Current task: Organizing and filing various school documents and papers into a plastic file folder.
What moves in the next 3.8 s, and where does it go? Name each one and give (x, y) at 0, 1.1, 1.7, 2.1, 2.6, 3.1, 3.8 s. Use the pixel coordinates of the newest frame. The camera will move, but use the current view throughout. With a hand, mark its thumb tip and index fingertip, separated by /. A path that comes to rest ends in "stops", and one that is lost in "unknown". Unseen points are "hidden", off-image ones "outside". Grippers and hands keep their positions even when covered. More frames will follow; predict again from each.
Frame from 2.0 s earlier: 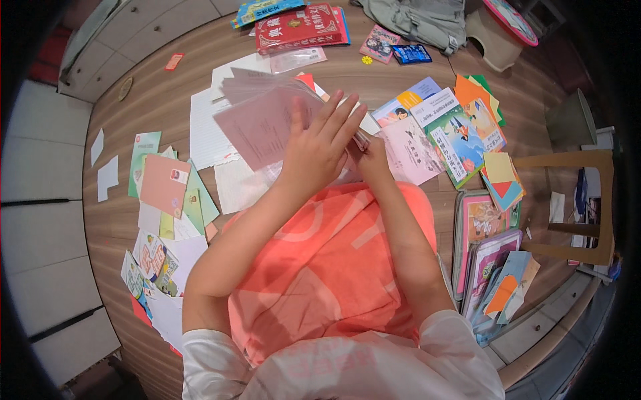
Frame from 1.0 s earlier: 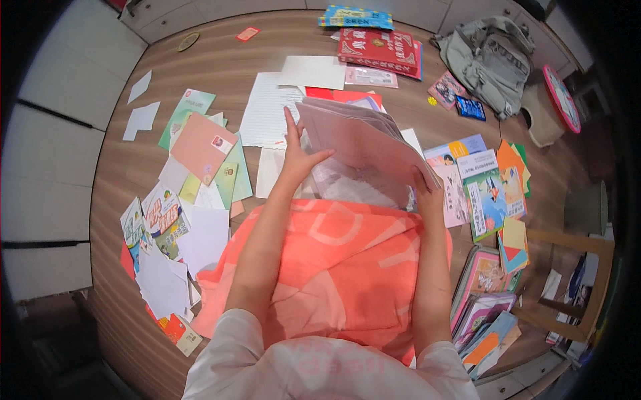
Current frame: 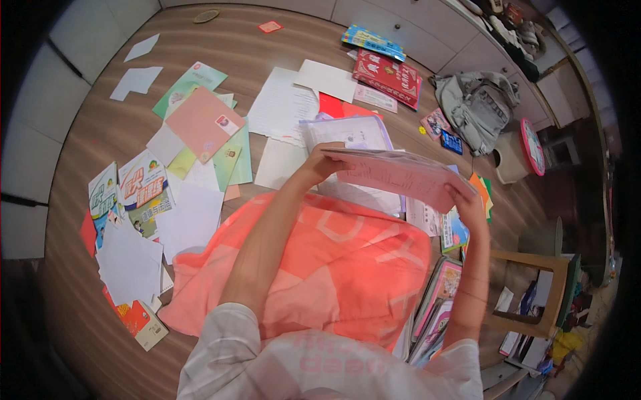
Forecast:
stack of printed worksheets: (399, 175) (390, 139) (379, 157) (371, 164) (367, 187) (368, 171) (374, 135)
left hand: (350, 168)/(348, 162) (337, 149)/(335, 133) (339, 137)/(362, 121) (377, 134)/(398, 133) (344, 164)/(375, 159) (355, 162)/(349, 150) (356, 138)/(353, 128)
right hand: (449, 187)/(449, 176) (440, 130)/(434, 126) (406, 170)/(412, 158) (383, 164)/(391, 150) (375, 193)/(371, 173) (389, 198)/(385, 185) (387, 163)/(389, 154)

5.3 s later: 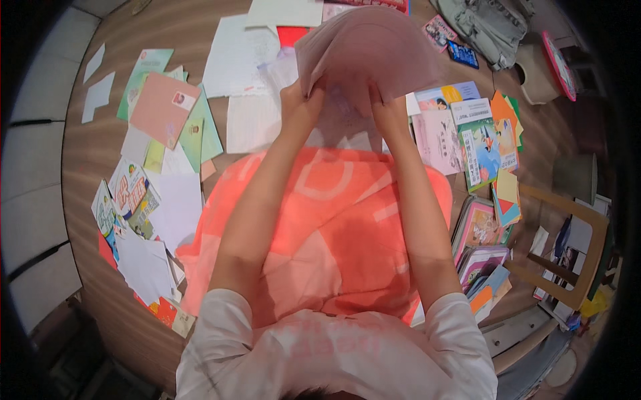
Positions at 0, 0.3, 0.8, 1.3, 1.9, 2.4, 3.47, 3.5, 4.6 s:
stack of printed worksheets: (361, 58) (354, 80) (344, 97) (342, 97) (348, 100) (357, 69) (344, 83) (354, 76) (355, 63)
left hand: (326, 81)/(321, 73) (320, 95)/(318, 86) (320, 106)/(319, 94) (315, 99)/(314, 92) (327, 100)/(327, 96) (313, 92)/(316, 88) (281, 93)/(288, 57) (272, 88)/(275, 46) (320, 75)/(319, 67)
right hand: (371, 84)/(372, 78) (389, 100)/(385, 87) (378, 109)/(368, 98) (381, 108)/(376, 93) (366, 58)/(366, 41) (399, 55)/(396, 53) (391, 87)/(388, 69) (391, 81)/(389, 67) (379, 87)/(382, 79)

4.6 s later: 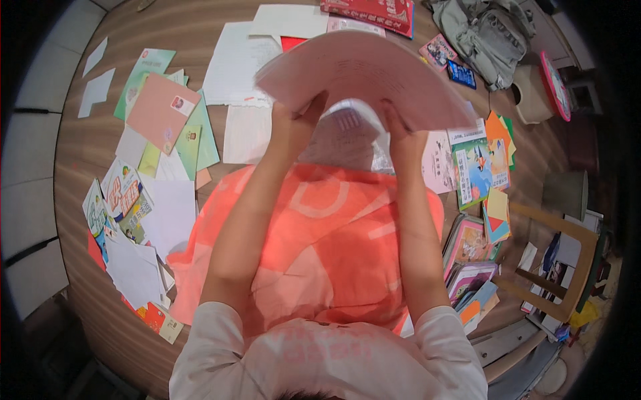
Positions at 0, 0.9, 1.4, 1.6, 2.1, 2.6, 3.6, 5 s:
stack of printed worksheets: (361, 78) (360, 98) (374, 95) (382, 93) (373, 96) (370, 95) (368, 87) (376, 82)
left hand: (325, 88)/(324, 79) (328, 109)/(330, 93) (317, 80)/(342, 84) (332, 88)/(349, 85) (328, 97)/(333, 92) (320, 108)/(316, 86) (327, 90)/(314, 58) (303, 88)/(321, 84)
right hand: (383, 104)/(386, 95) (389, 106)/(388, 97) (396, 108)/(392, 96) (400, 109)/(394, 95) (394, 109)/(383, 105) (393, 107)/(386, 100) (382, 106)/(371, 103) (392, 97)/(393, 88)

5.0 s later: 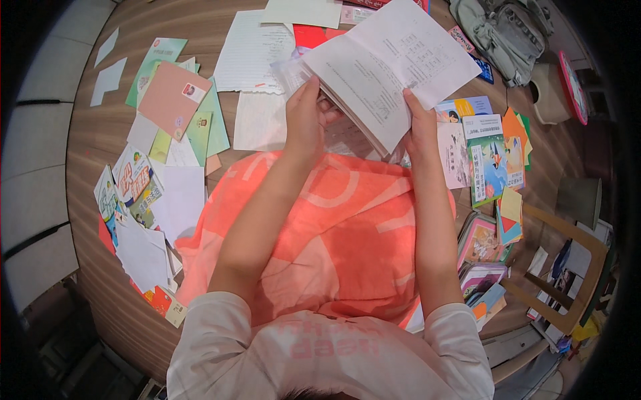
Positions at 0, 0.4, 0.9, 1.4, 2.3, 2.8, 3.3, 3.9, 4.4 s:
stack of printed worksheets: (389, 75) (386, 75) (387, 74) (403, 73) (465, 105) (467, 87) (440, 68) (459, 35) (433, 93)
clear zippered file folder with purple trim: (340, 135) (340, 135) (340, 135) (340, 135) (356, 115) (329, 119) (276, 153) (249, 174) (260, 162)
left hand: (313, 79)/(332, 75) (318, 80)/(332, 76) (331, 86)/(334, 75) (372, 84)/(364, 67) (371, 118)/(384, 99) (332, 116)/(347, 89) (273, 175)/(278, 132) (271, 181)/(288, 138) (267, 185)/(283, 145)
right hand: (406, 91)/(407, 81) (409, 90)/(407, 81) (400, 93)/(403, 84) (429, 92)/(428, 78) (462, 119)/(455, 114) (463, 107)/(457, 100) (452, 95)/(436, 82) (476, 79)/(473, 66) (480, 81)/(464, 75)

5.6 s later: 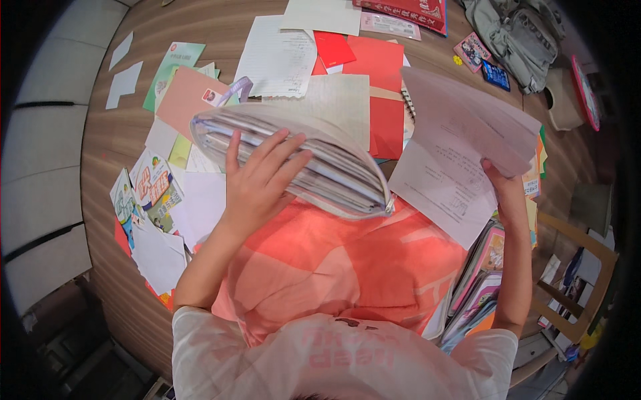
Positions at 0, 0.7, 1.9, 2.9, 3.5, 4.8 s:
stack of printed worksheets: (461, 155) (498, 116) (486, 124) (402, 24) outside (342, 44)
clear zippered file folder with purple trim: (295, 160) (305, 126) (305, 122) (331, 110) (325, 111) (334, 141)
left hand: (290, 180)/(306, 152) (308, 175)/(322, 158) (346, 145)/(333, 118) (364, 126)/(348, 80) (358, 106)/(345, 97) (331, 88)/(329, 75)
right hand: (484, 161)/(487, 148) (523, 145)/(526, 131) (509, 135)/(500, 133) outside (452, 3)/(442, 10) (392, 36)/(397, 36)

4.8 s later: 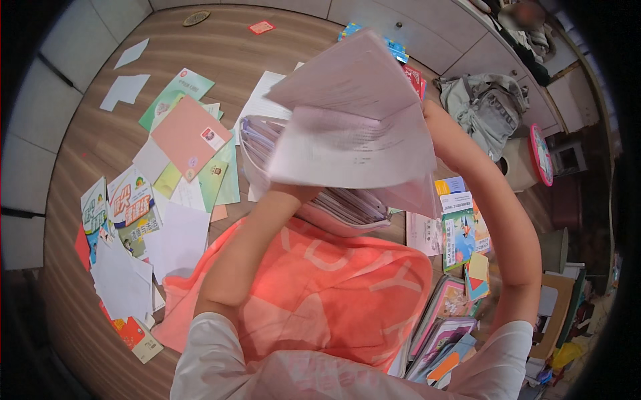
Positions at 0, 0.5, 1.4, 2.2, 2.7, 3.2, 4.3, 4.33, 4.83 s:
stack of printed worksheets: (351, 122) (369, 115) (308, 131) (283, 153) hidden hidden hidden hidden hidden
clear zippered file folder with purple trim: (325, 200) (320, 185) (319, 191) (301, 191) (305, 191) (308, 197) (286, 194) (283, 189) (317, 201)
left hand: (332, 156)/(331, 144) (334, 153)/(327, 150) (296, 148)/(282, 139) (272, 174)/(251, 157) (250, 162)/(242, 151) (304, 187)/(297, 171) (219, 159)/(219, 139) (219, 153)/(220, 138) (211, 136)/(222, 138)
right hand: (391, 124)/(391, 122) (394, 115)/(389, 113) (344, 158)/(344, 151) (308, 171)/(309, 172) (305, 169)/(305, 170) (294, 173)/(283, 162) (361, 262)/(371, 226) (354, 267)/(365, 231) (378, 235)/(382, 234)

